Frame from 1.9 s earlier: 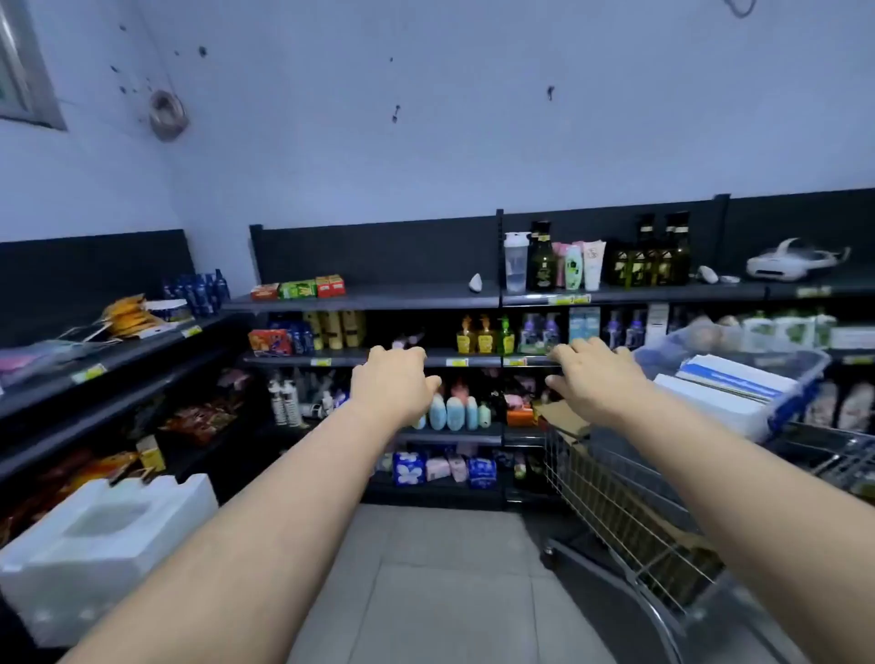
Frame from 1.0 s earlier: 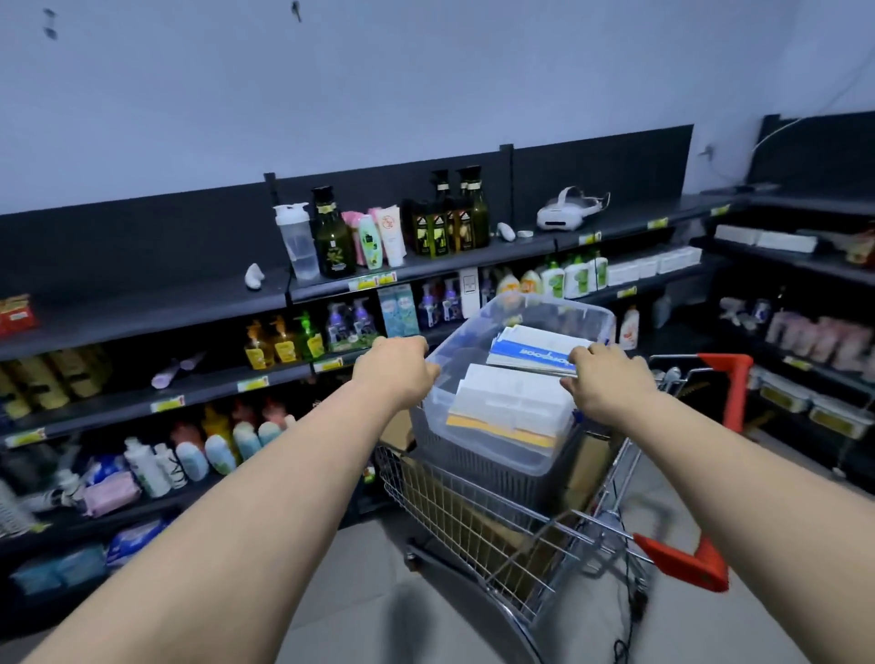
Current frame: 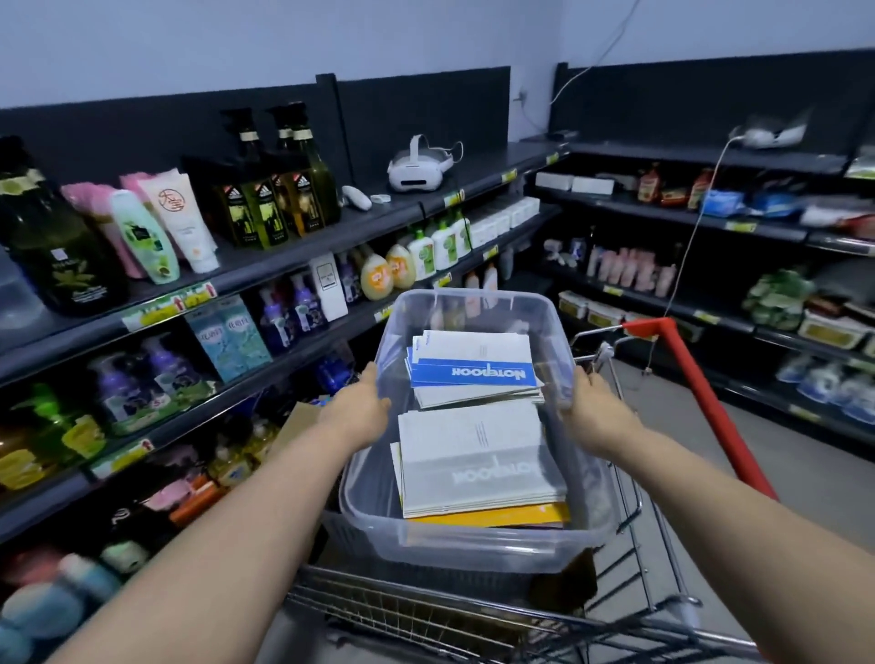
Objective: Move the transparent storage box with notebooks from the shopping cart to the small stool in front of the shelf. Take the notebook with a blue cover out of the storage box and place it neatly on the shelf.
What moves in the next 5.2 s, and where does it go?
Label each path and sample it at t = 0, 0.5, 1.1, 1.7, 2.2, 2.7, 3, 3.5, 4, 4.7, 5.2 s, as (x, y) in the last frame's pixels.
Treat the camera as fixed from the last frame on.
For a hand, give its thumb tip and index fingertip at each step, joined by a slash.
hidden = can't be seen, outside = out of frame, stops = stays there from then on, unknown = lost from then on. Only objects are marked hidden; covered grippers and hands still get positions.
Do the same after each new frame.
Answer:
transparent storage box: (476, 427) (473, 428) (413, 465) outside hidden hidden hidden hidden hidden hidden hidden
left hand: (382, 396)/(369, 357) (367, 396)/(368, 351) (280, 469)/(299, 414) unknown
right hand: (567, 407)/(577, 367) (559, 403)/(570, 361) (498, 408)/(502, 367) outside/(158, 647) unknown

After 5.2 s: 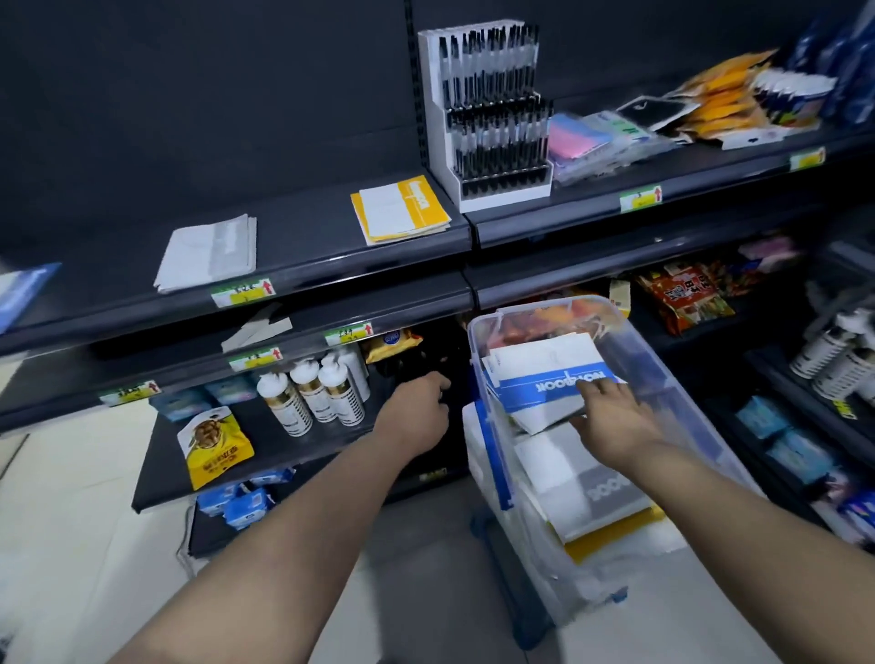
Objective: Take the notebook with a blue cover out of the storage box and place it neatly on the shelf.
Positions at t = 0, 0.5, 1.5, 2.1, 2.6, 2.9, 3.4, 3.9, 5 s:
bunch of blue-cover notebooks: (550, 375) (550, 375) (550, 375) (550, 375) (550, 375) (550, 375) (554, 402) stops
bunch of gray-cover notebooks: (585, 479) (585, 479) (585, 479) (585, 479) (585, 479) (605, 548) (636, 544) (630, 539) (642, 523)
left hand: (439, 401)/(443, 374) (412, 367)/(428, 348) (536, 367)/(551, 359) (552, 365)/(570, 365) (545, 363)/(564, 362) (549, 365)/(567, 365) (535, 362)/(555, 355) (528, 382)/(538, 359) (537, 360)/(535, 354)
right hand: (574, 412)/(581, 378) (560, 440)/(577, 411) (616, 475)/(642, 458) (599, 482)/(644, 475) (572, 474)/(633, 492) (586, 476)/(618, 499) (623, 471)/(675, 434) (636, 474)/(681, 425) (645, 478)/(685, 420)

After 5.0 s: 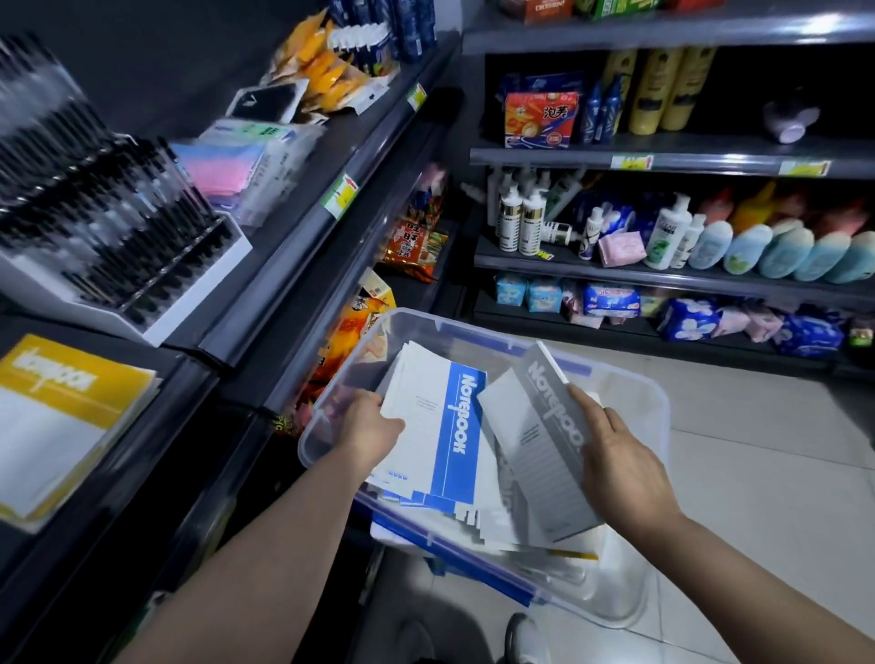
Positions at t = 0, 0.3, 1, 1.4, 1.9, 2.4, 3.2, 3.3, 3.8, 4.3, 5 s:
bunch of blue-cover notebooks: (431, 427) (431, 431) (461, 451) (477, 457) (475, 464) (410, 423) outside outside hidden hidden hidden
bunch of gray-cover notebooks: (544, 441) (534, 426) (570, 413) (564, 427) (557, 452) (522, 421) (239, 511) (175, 567) outside outside outside
left hand: (399, 422)/(389, 416) (385, 416)/(381, 404) (415, 445)/(408, 407) (428, 450)/(407, 426) (484, 441)/(437, 427) (371, 408)/(348, 388) outside outside unknown
right hand: (596, 452)/(576, 377) (589, 437)/(568, 366) (624, 425)/(608, 350) (612, 434)/(599, 363) (606, 453)/(597, 384) (572, 424)/(558, 359) (302, 503)/(247, 426) (241, 559)/(174, 478) outside outside outside

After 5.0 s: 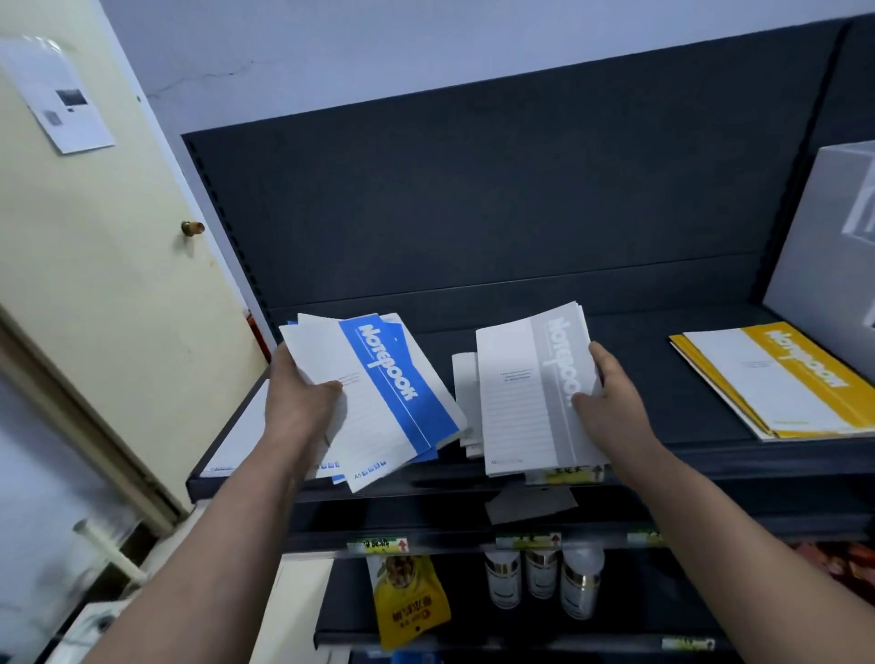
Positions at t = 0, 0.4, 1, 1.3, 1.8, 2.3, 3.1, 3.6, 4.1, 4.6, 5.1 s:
bunch of blue-cover notebooks: (372, 397) (269, 375) (241, 395) (259, 403) (275, 415) (278, 424) (266, 422) stops
bunch of gray-cover notebooks: (537, 390) (453, 388) (400, 411) (388, 412) (399, 409) stops
left hand: (333, 385)/(313, 343) (225, 368)/(186, 335) (195, 390)/(170, 355) (217, 390)/(211, 353) (242, 396)/(243, 366) (251, 405)/(236, 392) (487, 462)/(503, 435) outside outside outside outside
right hand: (583, 394)/(591, 338) (488, 375)/(495, 331) (424, 412)/(419, 385) (402, 400)/(382, 374) (351, 413)/(330, 391) (343, 432)/(329, 412) (595, 603)/(583, 546) unknown

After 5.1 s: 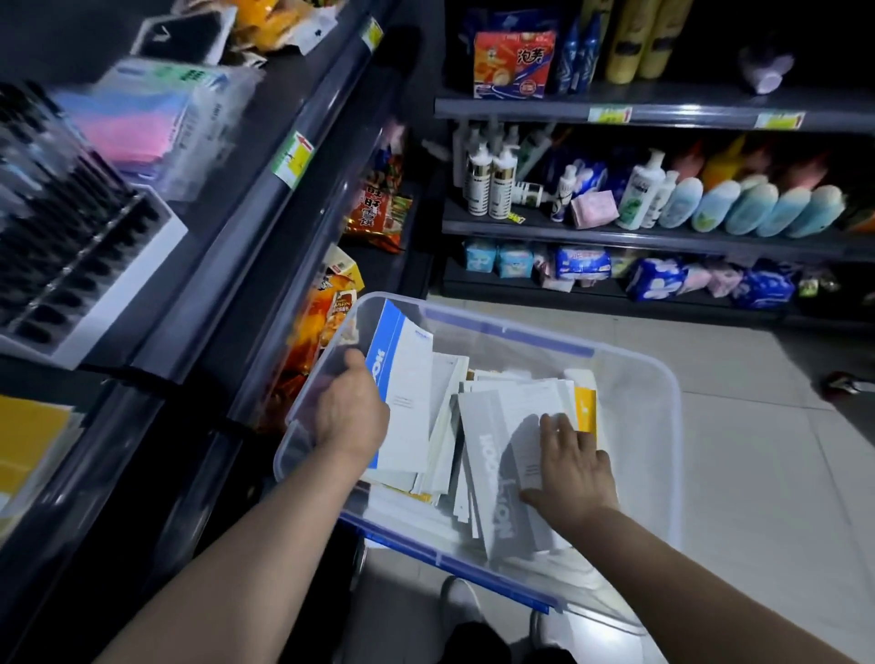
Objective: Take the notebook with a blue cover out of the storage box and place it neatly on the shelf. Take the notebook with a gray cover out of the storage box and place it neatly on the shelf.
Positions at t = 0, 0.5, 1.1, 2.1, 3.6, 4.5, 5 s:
blue-cover notebook: (396, 387) (417, 404) (360, 404) hidden hidden hidden hidden
bunch of gray-cover notebooks: (520, 468) (529, 460) (530, 423) hidden hidden hidden hidden
left hand: (362, 388)/(354, 367) (387, 392)/(378, 386) (312, 400)/(281, 332) unknown
right hand: (516, 485)/(553, 407) (547, 478)/(583, 439) (577, 414)/(569, 340) unknown

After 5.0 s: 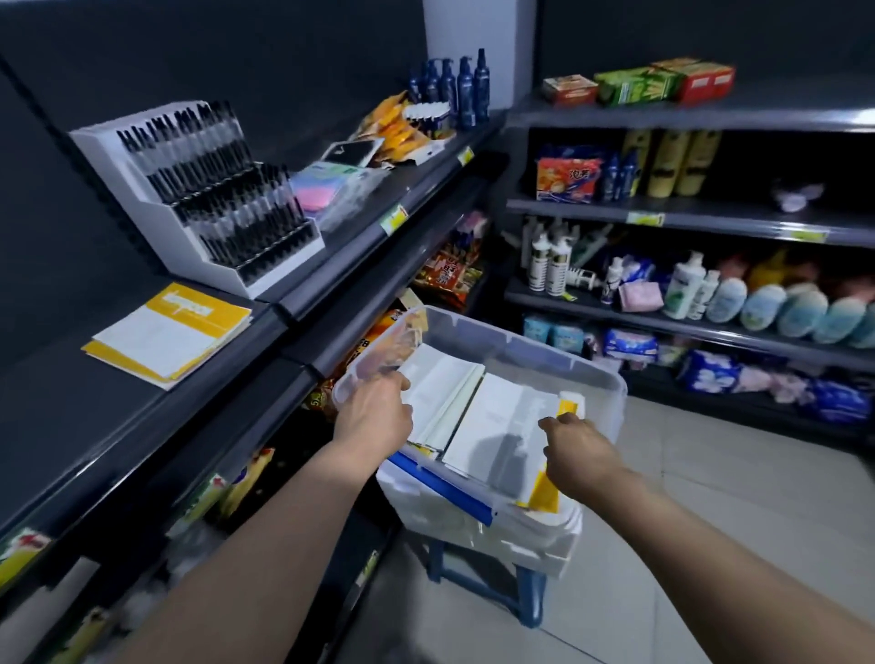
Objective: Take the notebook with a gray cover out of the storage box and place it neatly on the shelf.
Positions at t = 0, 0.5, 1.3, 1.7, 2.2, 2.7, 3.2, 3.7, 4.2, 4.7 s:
bunch of gray-cover notebooks: (503, 434) (503, 434) (486, 411) (486, 433) (503, 408) (504, 414) (499, 416) (504, 417) (507, 376) (437, 385)
bunch of gray-cover notebooks: (437, 394) (437, 394) (437, 394) (433, 395) (441, 400) (455, 408) (455, 412) (447, 400) (410, 361) (314, 417)
left hand: (403, 399)/(403, 375) (424, 363)/(431, 349) (406, 397)/(408, 382) (425, 407)/(411, 380) (429, 416)/(404, 375) (450, 398)/(420, 397) (436, 408)/(413, 383) (428, 385)/(426, 346) (381, 354)/(358, 311) (271, 415)/(219, 359)
right hand: (557, 448)/(546, 424) (519, 441)/(545, 417) (530, 420)/(541, 405) (521, 435)/(531, 435) (542, 414)/(564, 374) (532, 425)/(544, 368) (532, 431)/(545, 373) (536, 425)/(548, 372) (537, 372)/(535, 321) (456, 364)/(432, 306)

